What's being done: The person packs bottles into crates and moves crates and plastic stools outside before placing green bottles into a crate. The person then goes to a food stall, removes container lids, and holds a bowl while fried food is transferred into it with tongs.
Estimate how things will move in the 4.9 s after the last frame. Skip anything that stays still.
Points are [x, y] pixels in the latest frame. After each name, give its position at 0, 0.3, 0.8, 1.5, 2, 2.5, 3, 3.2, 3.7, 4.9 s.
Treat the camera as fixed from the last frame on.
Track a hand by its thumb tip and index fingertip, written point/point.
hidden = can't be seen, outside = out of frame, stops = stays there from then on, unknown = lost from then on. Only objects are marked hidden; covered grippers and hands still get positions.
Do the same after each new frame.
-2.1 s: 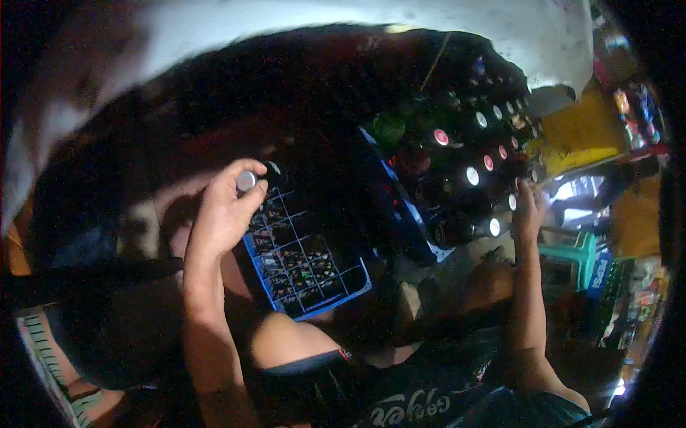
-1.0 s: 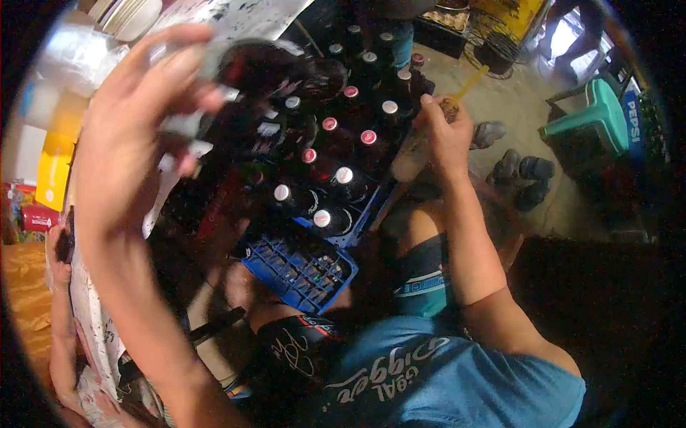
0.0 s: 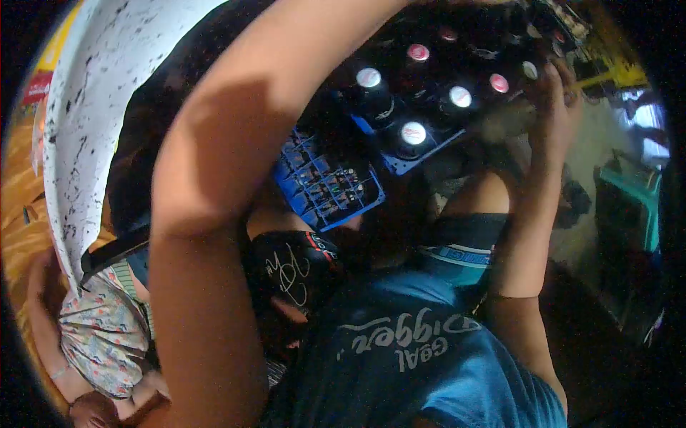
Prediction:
pair of dark cola bottles: [498, 27] [513, 18] [513, 18] [513, 18] [513, 18] [513, 18] [513, 18] [513, 18] [513, 18] hidden
single dark cola bottle: hidden [255, 132] [236, 131] [447, 13] [480, 39] [478, 23] [478, 23] [478, 23] [478, 23] hidden
empty blue Pepsi crate: [325, 174] [325, 174] [325, 174] [325, 174] [325, 174] [317, 158] [320, 161] [302, 160] [267, 278] hidden
clear bottle with yellow straw: [514, 116] [520, 112] [525, 122] [533, 120] [525, 121] [516, 120] [541, 118] [618, 118] hidden hidden
left hand: outside [258, 108]/[244, 113] [228, 118]/[221, 121] outside [500, 8]/outside [366, 221]/[358, 200] [370, 207]/[355, 211] [341, 201]/[325, 202] [299, 385]/[265, 375] unknown
right hand: [554, 68]/[550, 61] [552, 72]/[551, 69] [560, 79]/[556, 78] [562, 78]/[558, 78] [554, 74]/[552, 74] [556, 76]/[552, 75] [579, 83]/[579, 83] unknown

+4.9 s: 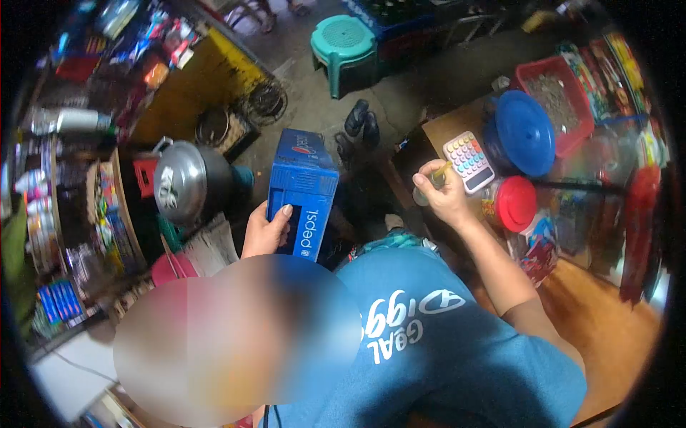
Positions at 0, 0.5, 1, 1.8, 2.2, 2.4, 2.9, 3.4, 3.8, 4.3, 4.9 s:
empty blue Pepsi crate: [302, 193] [266, 142] [249, 142] [271, 144] [299, 135] [299, 153] [293, 149] [291, 125] [281, 141] [278, 155] [278, 155]
clear bottle with yellow straw: [428, 188] [429, 160] [392, 59] [346, 16] [334, 10] [330, 19] [310, 22] [311, 28] [313, 26] [326, 18] [411, 31]
left hand: [290, 206]/[287, 212] [261, 120]/[257, 125] [228, 127]/[229, 133] [240, 114]/[242, 124] [260, 104]/[264, 113] [252, 117]/[258, 126] [243, 133]/[249, 130] [267, 126]/[267, 128] [265, 136]/[263, 140] [273, 128]/[279, 132] [337, 38]/[334, 40]
right hand: [417, 176]/[425, 176] [447, 145]/[449, 146] [391, 46]/[397, 48] [338, 18]/[339, 16] [325, 14]/[326, 13] [324, 21]/[325, 20] [304, 18]/[308, 16] [309, 19]/[310, 19] [312, 18]/[314, 18] [331, 15]/[333, 12] [410, 32]/[416, 32]

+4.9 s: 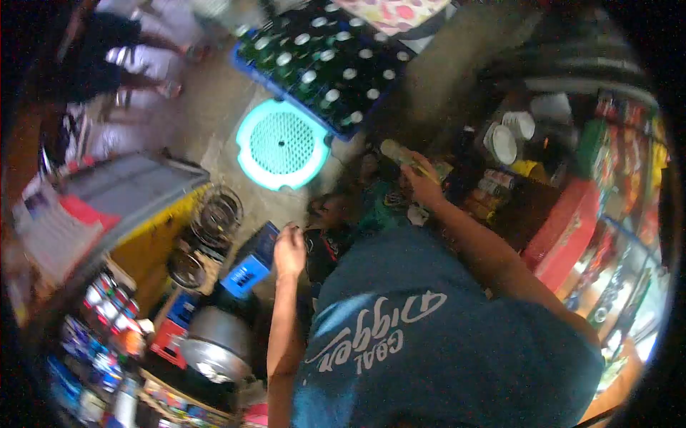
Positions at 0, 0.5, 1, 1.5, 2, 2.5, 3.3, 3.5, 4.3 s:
clear bottle with yellow straw: [402, 157] [447, 158] [438, 164] [417, 149] [394, 116] hidden hidden hidden hidden
blue Pepsi crate of green bottles: [319, 64] [319, 64] [321, 67] [321, 75] [315, 74] [319, 75] [304, 61] stops
left hand: [302, 231]/[294, 225] [385, 129]/[385, 124] [374, 116]/[378, 114] [374, 117]/[374, 112] [374, 113]/[374, 109] [383, 109]/[382, 107] [384, 122]/[384, 118] [418, 143]/[414, 136] [272, 227]/[272, 226]
right hand: [403, 168]/[408, 156] [445, 167]/[452, 165] [436, 171]/[438, 169] [413, 162]/[417, 154] [388, 131]/[393, 122] [375, 104]/[371, 97] [401, 178]/[403, 175] [397, 151]/[397, 146] [299, 154]/[300, 146]

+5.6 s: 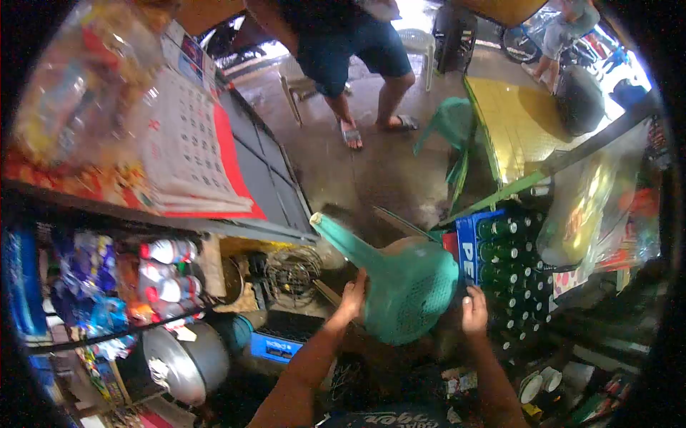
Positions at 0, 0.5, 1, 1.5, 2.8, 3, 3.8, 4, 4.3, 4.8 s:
teal plastic stool with nested stools: [402, 287] [409, 255] [366, 179] [333, 102] [300, 71] [299, 74] [298, 69] [300, 71] [299, 66] [268, 67]
left hand: [362, 270]/[370, 284] [346, 215]/[361, 231] [282, 178]/[300, 180] [258, 115]/[272, 119] [265, 71]/[271, 81] [260, 76]/[267, 84] [270, 73]/[272, 84] [271, 65]/[271, 75] [273, 61]/[271, 67] [286, 61]/[279, 63]
right hand: [468, 298]/[471, 288] [475, 217]/[453, 221] [404, 113]/[396, 128] [364, 55]/[359, 65] [324, 43]/[321, 50] [327, 45]/[323, 54] [332, 48]/[331, 58] [329, 53]/[329, 63] [330, 44]/[331, 53] [320, 50]/[323, 59]

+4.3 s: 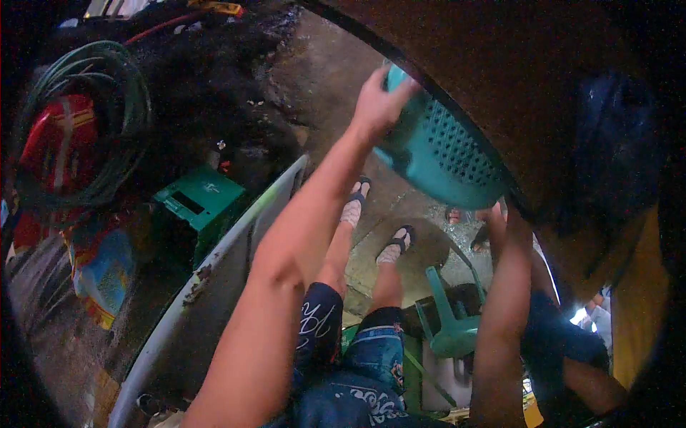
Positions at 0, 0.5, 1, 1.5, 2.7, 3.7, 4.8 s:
empty blue Pepsi crate: [210, 357] [210, 357] [210, 357] [210, 357] [223, 374] [296, 421] [59, 58]
teal plastic stool with nested stools: [445, 144] [383, 67] [425, 149] stops
left hand: [412, 78]/[393, 64] [436, 113]/[418, 84] [314, 357]/[303, 343] [283, 395]/[279, 386] [231, 380]/[230, 380] [277, 426]/[263, 416] unknown
right hand: [531, 191]/[513, 178] [509, 173]/[494, 162] [395, 297]/[402, 281] [392, 284]/[395, 284] [300, 363]/[301, 354] [416, 312]/[424, 304] [577, 138]/[586, 113]

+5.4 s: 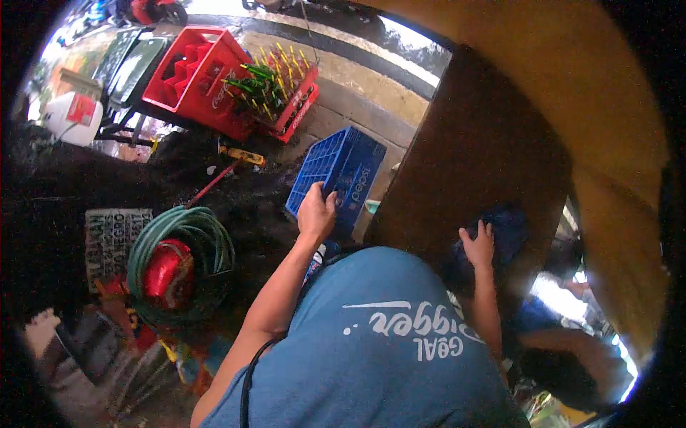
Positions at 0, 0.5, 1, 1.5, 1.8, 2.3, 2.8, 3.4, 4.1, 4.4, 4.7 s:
empty blue Pepsi crate: [338, 182] [306, 112] [235, 60] [202, 36] [199, 54] [194, 67] [190, 82] [188, 84] [195, 88] [187, 70] [179, 38]
bunch of empty green bottles: [260, 91] [260, 91] [260, 91] [260, 91] [260, 91] [260, 91] [260, 91] [252, 95] [260, 86] [259, 78] [270, 26]
left hand: [333, 194]/[322, 184] [306, 159]/[297, 148] [260, 104]/[249, 99] [220, 84]/[214, 92] [226, 101]/[224, 110] [237, 112]/[235, 119] [245, 116]/[243, 124] [244, 117]/[244, 123] [248, 122]/[246, 130] [234, 108]/[231, 115] [241, 57]/[233, 64]
right hand: [463, 231]/[482, 221] [465, 227]/[482, 220] [369, 28]/[374, 17] outside outside [247, 67]/[247, 61] [243, 73]/[241, 65] [246, 80]/[233, 85] [226, 85]/[220, 88] [229, 71]/[226, 69] [247, 14]/[239, 12]

